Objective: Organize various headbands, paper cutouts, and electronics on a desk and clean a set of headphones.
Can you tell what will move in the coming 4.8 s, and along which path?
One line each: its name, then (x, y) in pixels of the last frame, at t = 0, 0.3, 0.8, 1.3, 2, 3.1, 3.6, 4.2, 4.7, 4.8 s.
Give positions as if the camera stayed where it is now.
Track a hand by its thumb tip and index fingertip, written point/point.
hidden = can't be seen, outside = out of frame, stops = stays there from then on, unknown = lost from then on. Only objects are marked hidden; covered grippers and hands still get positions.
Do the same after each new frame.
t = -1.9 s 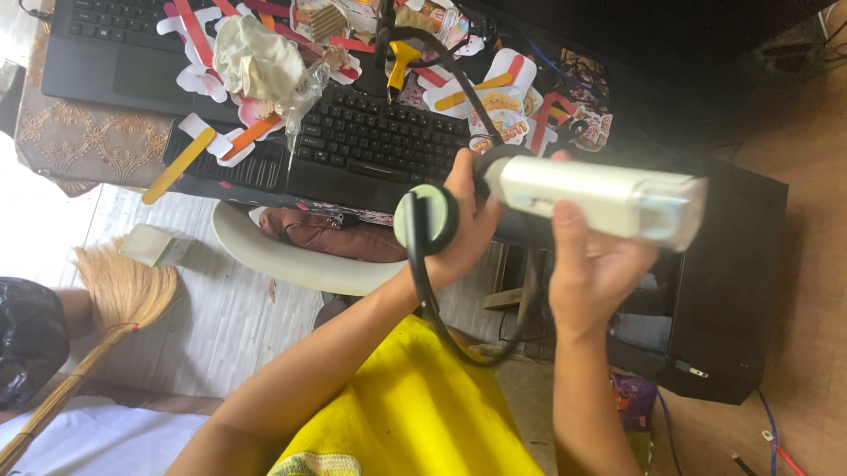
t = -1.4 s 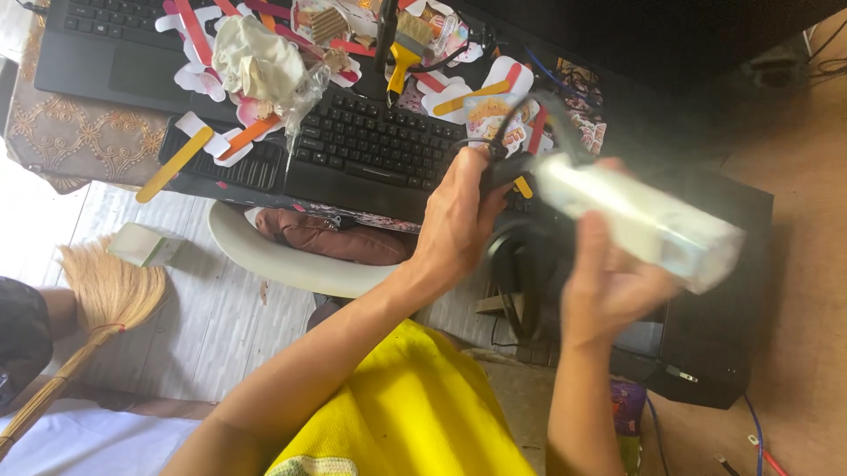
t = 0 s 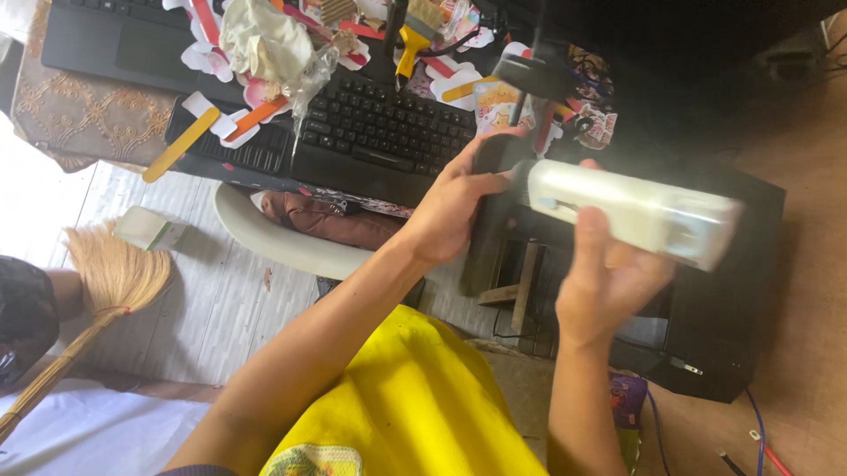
black headset with microphone: (503, 165) (513, 195) (501, 198) (512, 216) (495, 208) (449, 122) (441, 113) (463, 116) (452, 136) (479, 135)
white cleaning brush tool: (625, 212) (613, 197) (610, 214) (677, 166) (624, 175) (551, 288) (563, 292) (605, 247) (652, 209) (631, 188)
left hand: (511, 174)/(522, 129) (482, 139)/(520, 130) (477, 152)/(500, 130) (497, 166)/(522, 145) (464, 162)/(490, 141) (473, 164)/(505, 160) (480, 155)/(505, 147) (473, 162)/(506, 152) (485, 173)/(507, 170) (516, 164)/(540, 163)
right hand: (594, 209)/(623, 183) (601, 201)/(643, 168) (586, 223)/(619, 193) (652, 167)/(699, 137) (630, 179)/(637, 150) (522, 288)/(553, 268) (516, 275)/(580, 248) (570, 253)/(601, 221) (661, 209)/(656, 194) (643, 194)/(627, 184)

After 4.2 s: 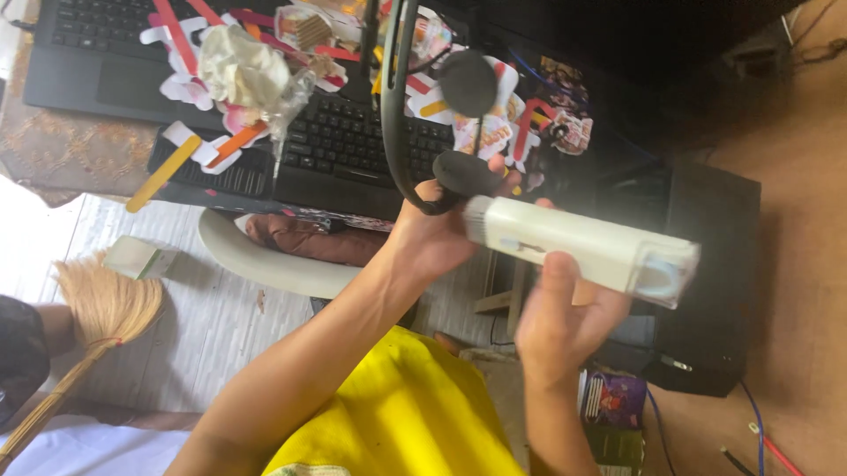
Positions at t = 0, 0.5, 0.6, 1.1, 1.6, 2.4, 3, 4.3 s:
black headset with microphone: (443, 126) (431, 146) (456, 144) (471, 191) (440, 205) (469, 217) (478, 194) (497, 183)
white cleaning brush tool: (582, 249) (643, 210) (624, 192) (578, 207) (572, 177) (708, 149) (697, 131) hidden
left hand: (455, 170)/(486, 159) (466, 180)/(487, 177) (494, 171)/(518, 169) (498, 205)/(527, 202) (485, 213)/(524, 217) (509, 210)/(548, 213) (518, 216)/(547, 220) (510, 221)/(528, 223)
right hand: (549, 255)/(578, 223) (640, 209)/(635, 195) (623, 196)/(607, 186) (573, 196)/(587, 197) (562, 179)/(582, 180) (623, 171)/(696, 139) (656, 148)/(703, 135) (535, 165)/(521, 155)

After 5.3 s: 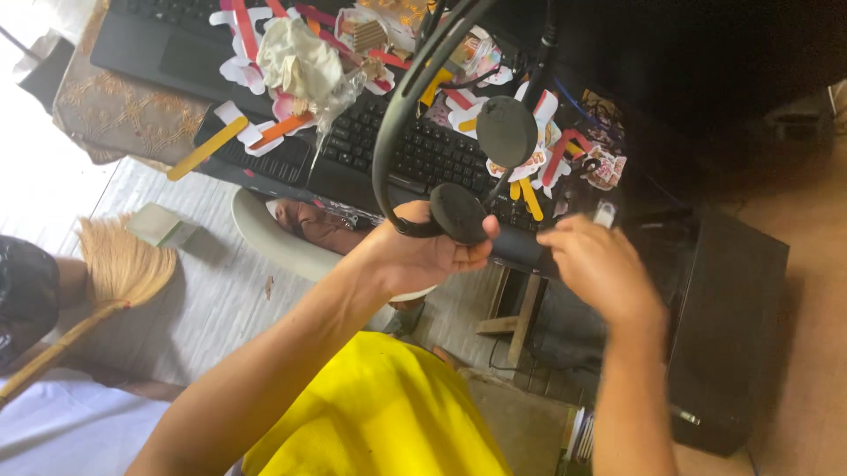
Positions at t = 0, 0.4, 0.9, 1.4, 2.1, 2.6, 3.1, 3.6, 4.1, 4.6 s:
black headset with microphone: (457, 152) (464, 164) (461, 161) (445, 144) (537, 163) (632, 230) (673, 314) (821, 406) (811, 392) (791, 373)
left hand: (459, 201)/(474, 208) (477, 209)/(498, 217) (469, 211)/(487, 222) (456, 210)/(473, 221) (462, 256)/(485, 243) (547, 202)/(548, 185) (602, 258)/(605, 267) (718, 381)/(770, 369) (706, 352)/(712, 344) (489, 222)/(497, 209)
right hand: (555, 232)/(550, 223) (508, 175)/(480, 136) (503, 140)/(495, 136) (604, 140)/(598, 137) (616, 120)/(587, 129) (663, 181)/(621, 174) (700, 265)/(656, 246) (839, 335)/(774, 305) (828, 325)/(761, 296) (824, 316)/(759, 288)

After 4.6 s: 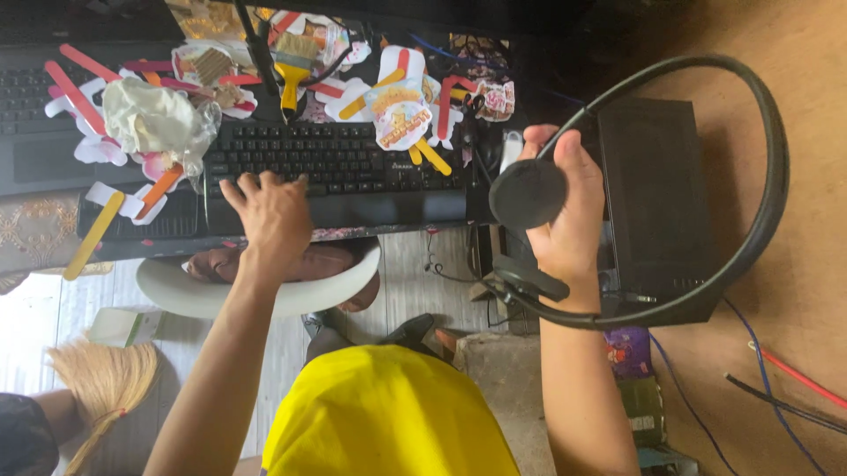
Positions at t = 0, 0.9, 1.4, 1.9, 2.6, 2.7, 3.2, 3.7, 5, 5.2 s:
black headset with microphone: (589, 205) (569, 169) outside outside (844, 236) (841, 236) (827, 250) (811, 247) hidden hidden
left hand: (326, 191)/(329, 176) (503, 184)/(479, 192) (744, 242)/(731, 173) outside (796, 229)/(780, 215) (784, 231)/(769, 216) (782, 240)/(780, 216) (764, 244)/(765, 208) (461, 225)/(460, 221) (448, 210)/(440, 213)
right hand: (583, 138)/(536, 140) (647, 241)/(609, 210) outside outside outside outside outside/(831, 282) (823, 284)/(818, 287) (586, 211)/(587, 215) (548, 216)/(544, 217)

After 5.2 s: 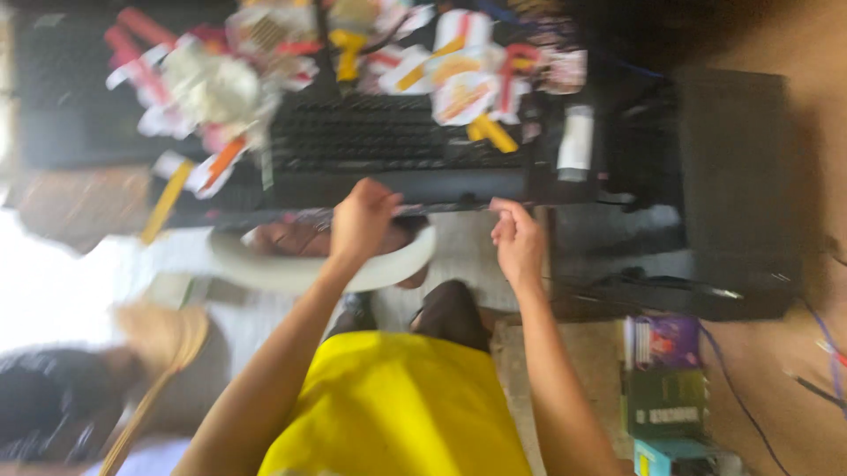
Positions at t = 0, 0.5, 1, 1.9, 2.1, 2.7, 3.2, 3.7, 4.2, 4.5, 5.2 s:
white cleaning brush tool: (576, 141) (576, 141) (561, 156) (537, 154) stops
small green and white cardboard box: (173, 290) (173, 290) (173, 290) (173, 290) (173, 290) (173, 290) (188, 273) (101, 343) outside outside outside
left hand: (396, 199)/(389, 202) (353, 231)/(345, 195) (419, 184)/(421, 170) (224, 235)/(222, 230) (178, 266)/(177, 259) (135, 364)/(123, 363) (154, 349)/(154, 345) (79, 361)/(86, 352) outside outside outside
right hand: (503, 213)/(500, 213) (458, 182)/(449, 161) (543, 169)/(570, 160) (325, 187)/(322, 176) (254, 215)/(246, 206) (148, 325)/(140, 305) (182, 292)/(194, 279) (110, 322)/(104, 318) outside (88, 229)/(72, 200) (162, 191)/(172, 170)

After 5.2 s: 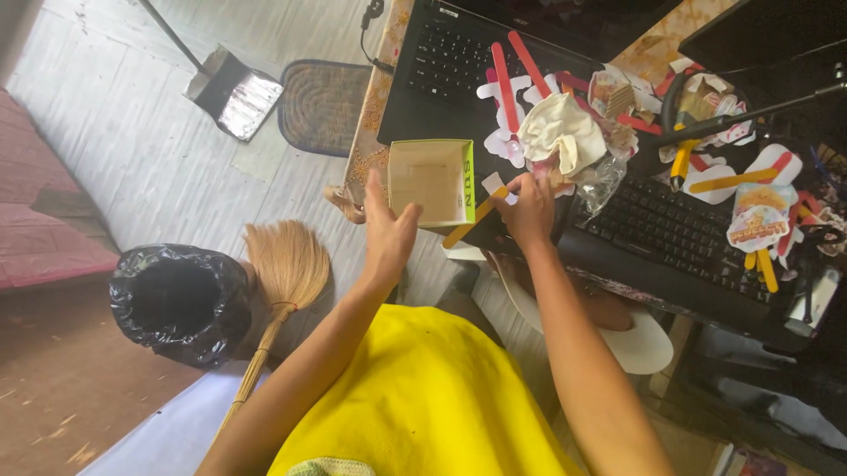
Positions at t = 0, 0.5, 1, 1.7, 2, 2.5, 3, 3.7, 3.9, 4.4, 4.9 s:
paper cutout on yellow stick: (476, 216) (483, 210) (461, 233) (479, 201) (546, 166) (420, 172) (414, 174) stops
left hand: (411, 204)/(369, 167) (406, 177)/(402, 145) (399, 174)/(395, 144) (400, 173)/(394, 143) (415, 157)/(393, 123) (424, 178)/(423, 161) (420, 174)/(409, 174) (407, 178)/(395, 181) stops
right hand: (493, 201)/(512, 191) (479, 207)/(507, 187) (475, 193)/(490, 189) (483, 225)/(493, 186) (542, 168)/(543, 151) (508, 166)/(511, 149) (493, 240)/(496, 221) (494, 241)/(495, 228) (499, 240)/(507, 214) (500, 248)/(509, 225) (501, 245)/(514, 229)

